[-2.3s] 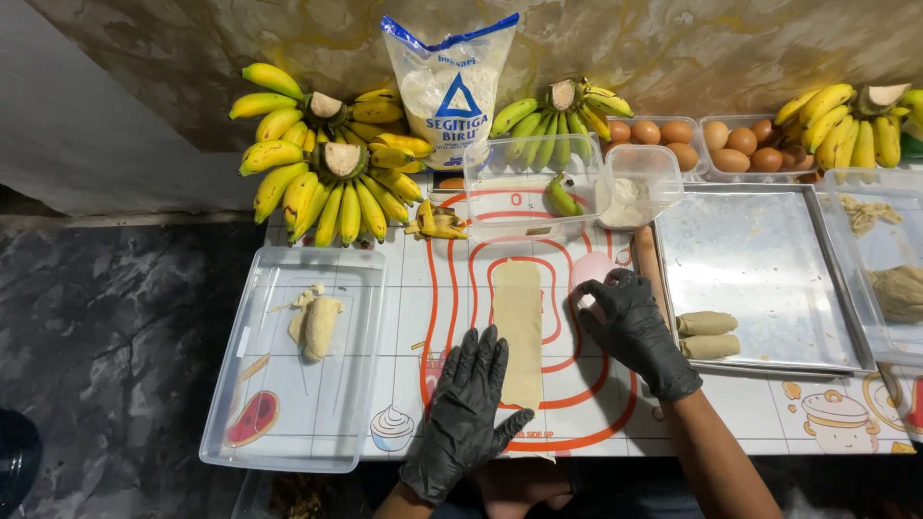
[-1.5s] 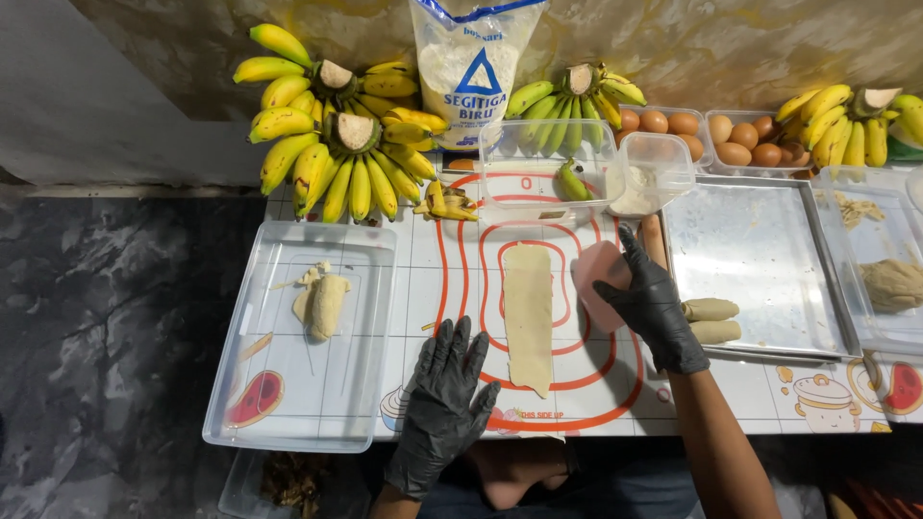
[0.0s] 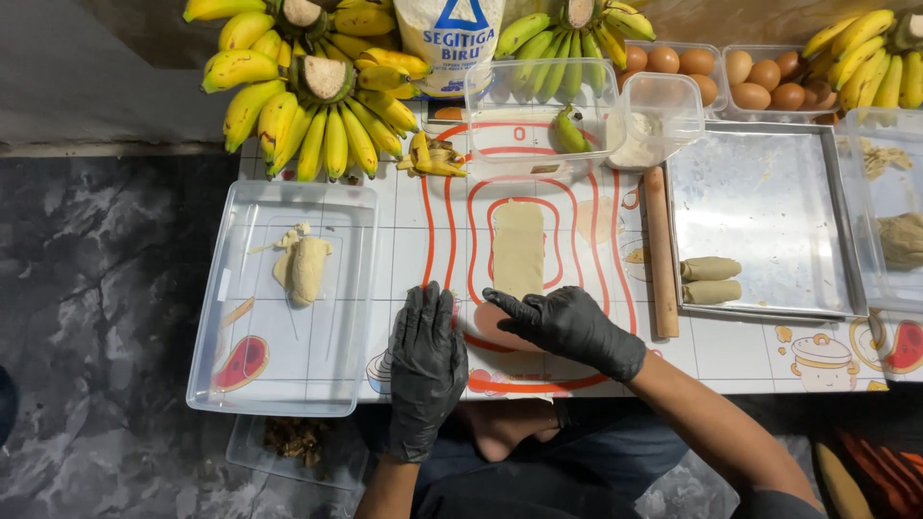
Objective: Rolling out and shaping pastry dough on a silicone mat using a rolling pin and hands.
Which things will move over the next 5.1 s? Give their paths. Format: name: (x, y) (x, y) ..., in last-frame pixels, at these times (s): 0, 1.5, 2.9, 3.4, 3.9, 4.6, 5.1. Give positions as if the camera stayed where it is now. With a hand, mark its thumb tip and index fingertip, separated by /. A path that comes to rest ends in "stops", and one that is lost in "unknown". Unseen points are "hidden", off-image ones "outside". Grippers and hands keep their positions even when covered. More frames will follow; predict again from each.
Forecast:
pink plastic dough scraper: (505, 326) (599, 216) (609, 224) stops
flat strip of dough: (518, 259) (518, 259) (515, 270) (523, 280) (552, 329) (540, 205) (528, 260)
left hand: (453, 333)/(448, 293) (504, 299)/(498, 264) (488, 226)/(489, 207) (526, 277)/(496, 241) (550, 336)/(546, 299) (578, 193)/(581, 174) (501, 328)/(536, 316)
right hand: (506, 323)/(493, 296) (585, 214)/(593, 194) (523, 212)/(520, 203) (544, 242)/(535, 237) (599, 340)/(586, 322) (571, 190)/(582, 176) (552, 329)/(548, 315)

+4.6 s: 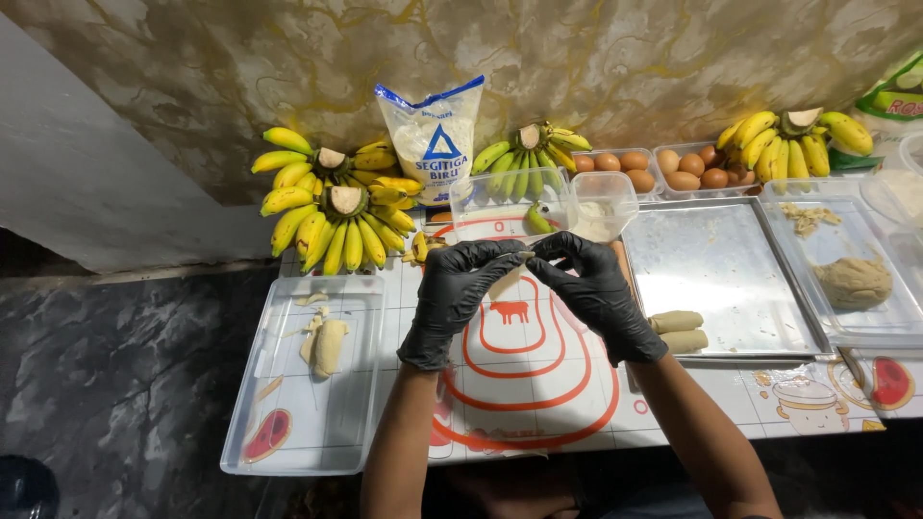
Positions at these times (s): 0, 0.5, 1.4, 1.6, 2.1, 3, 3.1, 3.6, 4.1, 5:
flat strip of dough: (508, 275) (518, 329) stops
small banana: (570, 140) (570, 140) (570, 140) (577, 136) (565, 138) hidden hidden hidden hidden (553, 263)
left hand: (522, 259)/(522, 245) (497, 391)/(526, 376) (539, 415)/(533, 392) (536, 409)/(529, 393) (535, 399)/(525, 391) (531, 400)/(524, 388) (532, 400)/(524, 389) (535, 406)/(525, 388) (536, 408)/(527, 387) (529, 278)/(519, 255)
right hand: (525, 260)/(532, 250) (544, 389)/(538, 375) (590, 132)/(593, 146) (572, 143)/(574, 125) (558, 145)/(565, 131) (563, 136)/(571, 131) (558, 135)/(569, 129) (546, 133)/(565, 127) (573, 123)/(568, 128) (543, 275)/(549, 244)

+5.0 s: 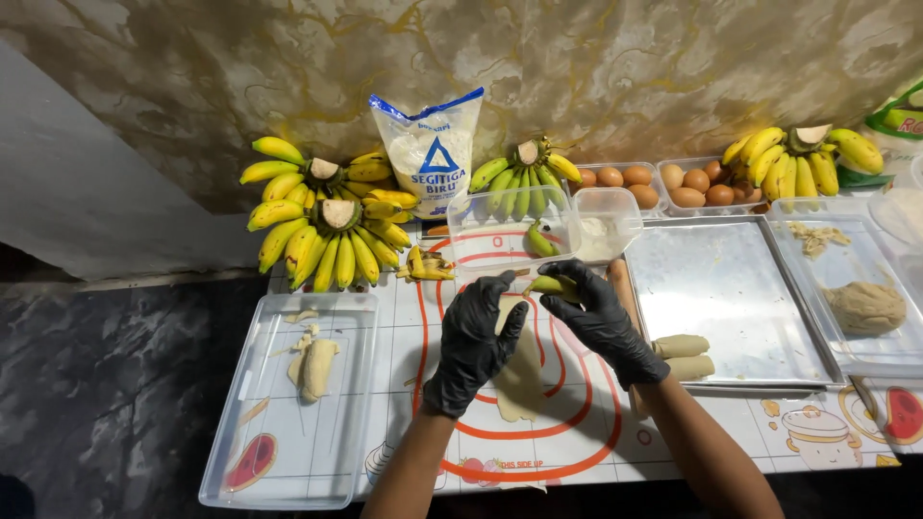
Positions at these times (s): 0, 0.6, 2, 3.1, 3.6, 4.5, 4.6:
small banana: (549, 285) (534, 321) (538, 345) (553, 353) (558, 350) (532, 324) (531, 321)
left hand: (523, 303)/(513, 279) (519, 316)/(517, 309) (509, 335)/(514, 332) (528, 331)/(528, 350) (527, 339)/(520, 358) (508, 320)/(513, 328) (510, 318)/(515, 333)
right hand: (539, 297)/(545, 265) (522, 332)/(523, 309) (535, 324)/(524, 337) (540, 340)/(527, 357) (553, 331)/(526, 346) (543, 315)/(528, 316) (544, 311)/(527, 316)

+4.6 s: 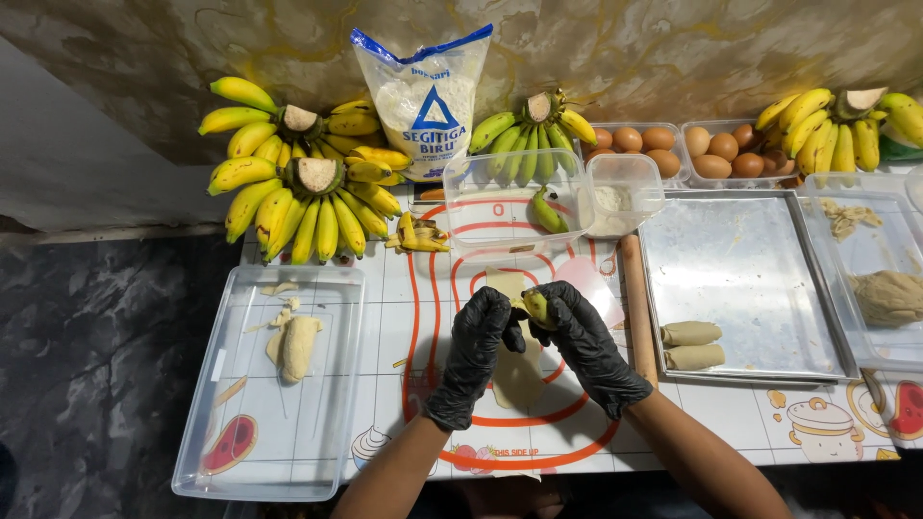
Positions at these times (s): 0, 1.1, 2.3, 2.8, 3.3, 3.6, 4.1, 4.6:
small banana: (537, 307) (551, 302) (615, 261) (606, 264) (598, 271) (562, 275) (548, 290) (540, 292)
small strip of banana peel: hidden (536, 318) (535, 325) (453, 263) (368, 291) (409, 222) hidden hidden
left hand: (512, 302)/(517, 318) (540, 320)/(536, 335) (537, 330)/(534, 343) (456, 272)/(452, 276) (378, 293)/(370, 291) (414, 238)/(407, 231) (430, 212)/(414, 203) (534, 298)/(528, 279)
right hand: (551, 298)/(532, 301) (548, 306)/(535, 295) (636, 254)/(614, 239) (629, 255)/(600, 237) (625, 250)/(589, 230) (573, 271)/(564, 257) (551, 283)/(546, 275) (542, 299)/(545, 271)

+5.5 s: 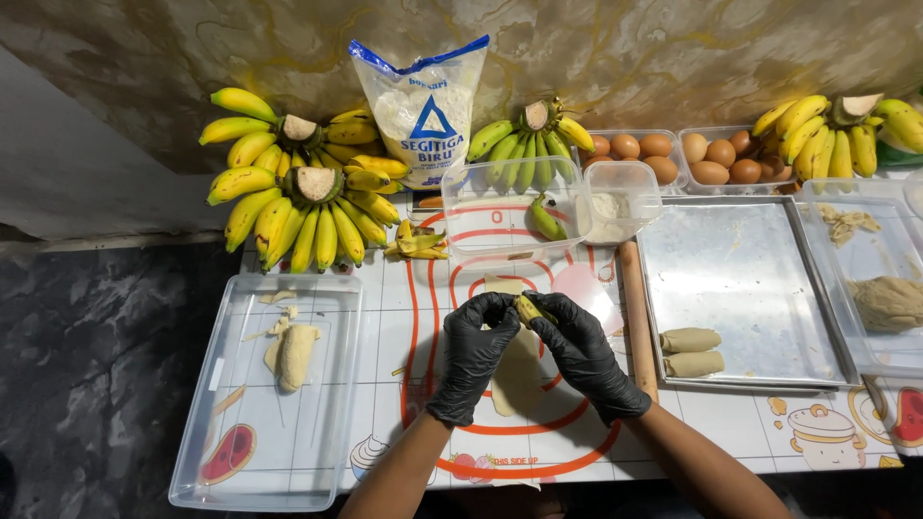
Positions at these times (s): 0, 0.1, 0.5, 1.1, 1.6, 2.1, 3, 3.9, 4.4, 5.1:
right hand: (529, 321)/(530, 298) (533, 321)/(532, 298) (537, 310)/(528, 294) (543, 300)/(537, 290) (518, 314)/(529, 293) (524, 313)/(526, 299) (523, 315)/(528, 288) (537, 300)/(527, 280) (523, 312)/(524, 304) (538, 307)/(526, 292)

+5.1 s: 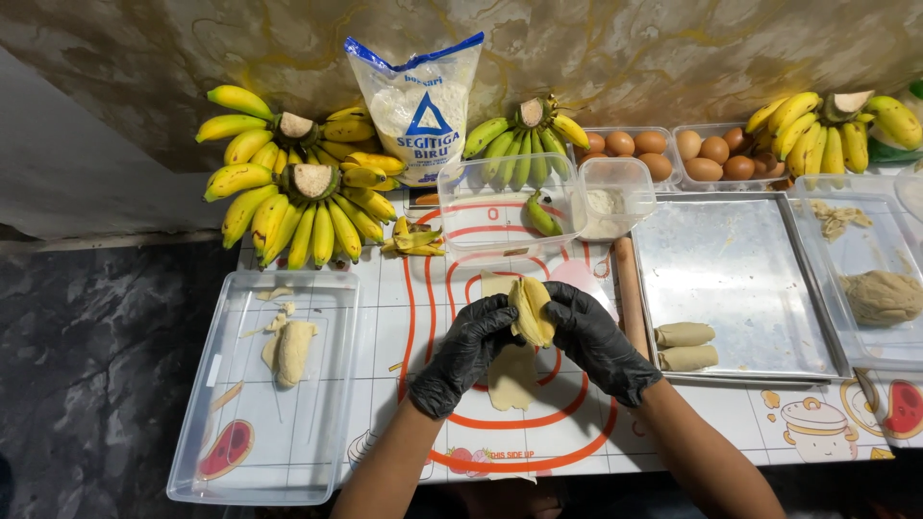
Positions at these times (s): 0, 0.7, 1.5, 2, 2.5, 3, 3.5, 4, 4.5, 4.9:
small banana: (535, 308) (531, 310) (538, 308) (565, 289) (603, 263) (589, 294) (557, 300) (545, 296) (527, 302) (526, 313)
banana peel: hidden hidden hidden (520, 306) (500, 289) (438, 256) (407, 236) (411, 233) stops
left hand: (517, 310)/(516, 308) (514, 305)/(511, 301) (520, 309)/(517, 301) (520, 301)/(513, 286) (487, 291)/(485, 277) (431, 261)/(423, 260) (405, 240)/(397, 232) (438, 230)/(437, 207) (441, 263)/(424, 234) (512, 331)/(502, 290)
right hand: (535, 301)/(524, 287) (529, 301)/(528, 281) (526, 311)/(533, 290) (563, 295)/(569, 269) (613, 268)/(602, 248) (598, 293)/(554, 260) (562, 296)/(542, 274) (545, 297)/(536, 277) (520, 320)/(530, 290) (523, 325)/(532, 297)

